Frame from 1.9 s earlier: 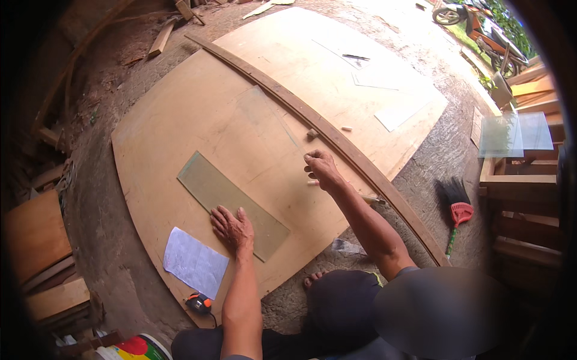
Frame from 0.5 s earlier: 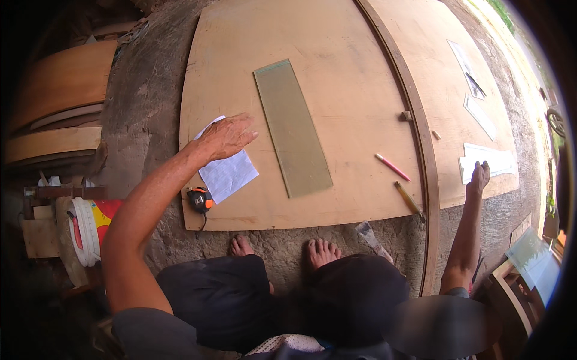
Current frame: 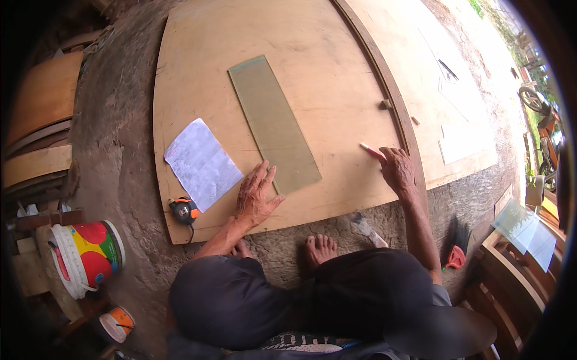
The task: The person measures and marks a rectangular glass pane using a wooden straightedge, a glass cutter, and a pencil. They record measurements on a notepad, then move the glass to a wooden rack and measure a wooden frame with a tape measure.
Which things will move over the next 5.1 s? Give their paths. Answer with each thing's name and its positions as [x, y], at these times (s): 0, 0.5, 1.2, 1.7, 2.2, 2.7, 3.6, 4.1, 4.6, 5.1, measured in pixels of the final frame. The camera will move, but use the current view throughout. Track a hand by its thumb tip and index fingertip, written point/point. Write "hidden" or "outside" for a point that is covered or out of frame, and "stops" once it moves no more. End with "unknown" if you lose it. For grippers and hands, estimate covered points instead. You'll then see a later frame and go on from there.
red pen with white end: [374, 153] [329, 122] [272, 132] [283, 127] [291, 136] [347, 133] [351, 145] [347, 140] [264, 92] [215, 162]
left hand: [279, 198]/[273, 168] [284, 198]/[278, 171] [285, 198]/[278, 173] [285, 199]/[278, 173] [285, 199]/[279, 172] [290, 196]/[280, 167] [281, 172]/[274, 165] [260, 187]/[244, 166] [246, 193]/[228, 177] [239, 191]/[225, 174]
right hand: [382, 159]/[381, 150] [335, 125]/[339, 129] [277, 129]/[278, 130] [285, 127]/[286, 126] [289, 133]/[292, 135] [352, 139]/[349, 126] [323, 175]/[327, 163] [361, 151]/[358, 136] [273, 103]/[279, 97] [210, 155]/[212, 152]

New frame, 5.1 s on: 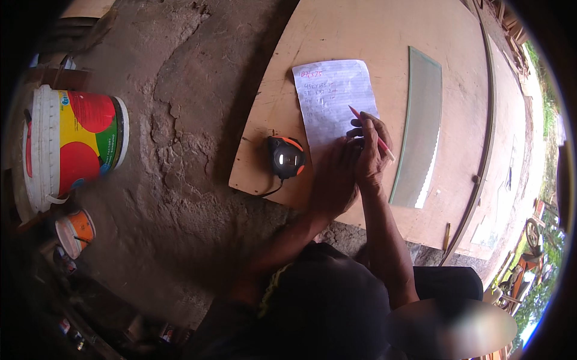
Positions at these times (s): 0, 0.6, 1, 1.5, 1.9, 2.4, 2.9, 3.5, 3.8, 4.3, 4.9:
red pen with white end: [372, 133] [367, 129] [365, 126] [363, 123] [366, 123] [359, 129] stops
right hand: [369, 120]/[362, 114] [362, 118]/[355, 113] [359, 115]/[355, 114] [356, 115]/[352, 110] [358, 116]/[354, 112] [350, 121]/[345, 121] stops

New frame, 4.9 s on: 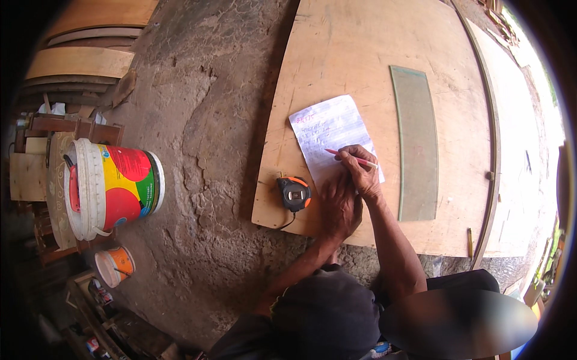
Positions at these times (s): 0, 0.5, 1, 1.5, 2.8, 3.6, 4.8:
wide rectangular greenish glass pane: [417, 142] [417, 142] [417, 142] [407, 140] [429, 148] [446, 159] hidden
red pen with white end: [352, 157] [352, 156] [429, 171] [420, 207] [436, 222] [443, 233] hidden
left hand: [360, 196]/[351, 174] [359, 197]/[351, 174] [372, 204]/[370, 182] [397, 205]/[385, 186] [421, 171]/[421, 155] [445, 198]/[444, 177] outside/[461, 342]
right hand: [343, 154]/[340, 156] [343, 151]/[341, 153] [424, 160]/[414, 160] [416, 211]/[424, 207] [454, 204]/[439, 190] [457, 215]/[450, 205] unknown

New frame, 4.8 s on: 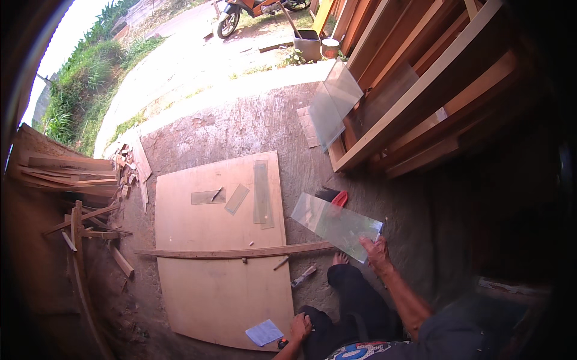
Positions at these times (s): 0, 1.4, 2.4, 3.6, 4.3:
wide rectangular greenish glass pane: [336, 226] [358, 112] [343, 87] [334, 109] [333, 109]
red pen with white end: [377, 241] [386, 105] [360, 82] [338, 103] [334, 106]
large clear glass sheet: [325, 117] [326, 110] [320, 114] [319, 110] [321, 93]
left hand: [306, 315]/[302, 311] [331, 135]/[324, 138] [338, 143]/[325, 140] [335, 145]/[324, 142] [342, 146]/[331, 141]
right hand: [362, 238]/[360, 241] [374, 111]/[374, 108] [352, 83]/[355, 85] [336, 102]/[338, 103] [333, 106]/[335, 99]

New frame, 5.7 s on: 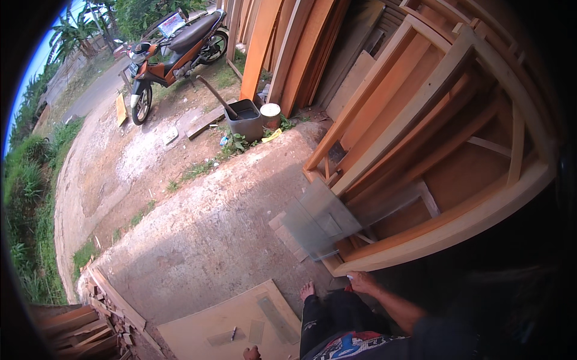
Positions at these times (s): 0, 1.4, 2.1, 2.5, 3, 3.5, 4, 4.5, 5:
red pen with white end: [351, 280] hidden hidden hidden hidden hidden hidden hidden outside
left hand: [256, 344]/[252, 344] [308, 317]/[306, 319] [349, 322]/[349, 320] [369, 328]/[367, 326] outside outside outside outside outside
right hand: [351, 280]/[346, 275] [244, 222]/[244, 219] [259, 303]/[262, 297] [281, 329]/[283, 322] [297, 355]/[296, 350] outside outside outside outside

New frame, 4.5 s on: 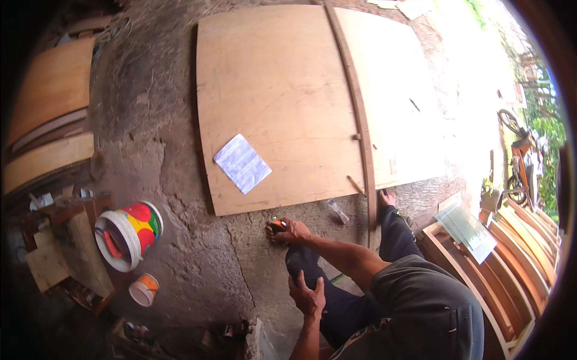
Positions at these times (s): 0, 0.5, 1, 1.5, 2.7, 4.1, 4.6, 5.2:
red pen with white end: hidden [428, 233] [498, 219] [523, 216] [511, 237] hidden hidden hidden
black and orange tape measure: [277, 228] [435, 238] [510, 217] [523, 189] [530, 194] [513, 232] [512, 251] [511, 252]
left hand: [321, 280]/[300, 272] [419, 234]/[403, 222] [498, 221]/[489, 205] [513, 188]/[511, 186] [524, 193]/[522, 193] [508, 231]/[507, 229] [508, 248]/[508, 247] [506, 249]/[506, 249]
right hand: [277, 237]/[282, 224] [429, 233]/[413, 235] [503, 216]/[494, 212] [526, 211]/[522, 212] [513, 234]/[510, 234] [485, 257]/[483, 258] [488, 256]/[485, 257] [485, 261]/[482, 261]

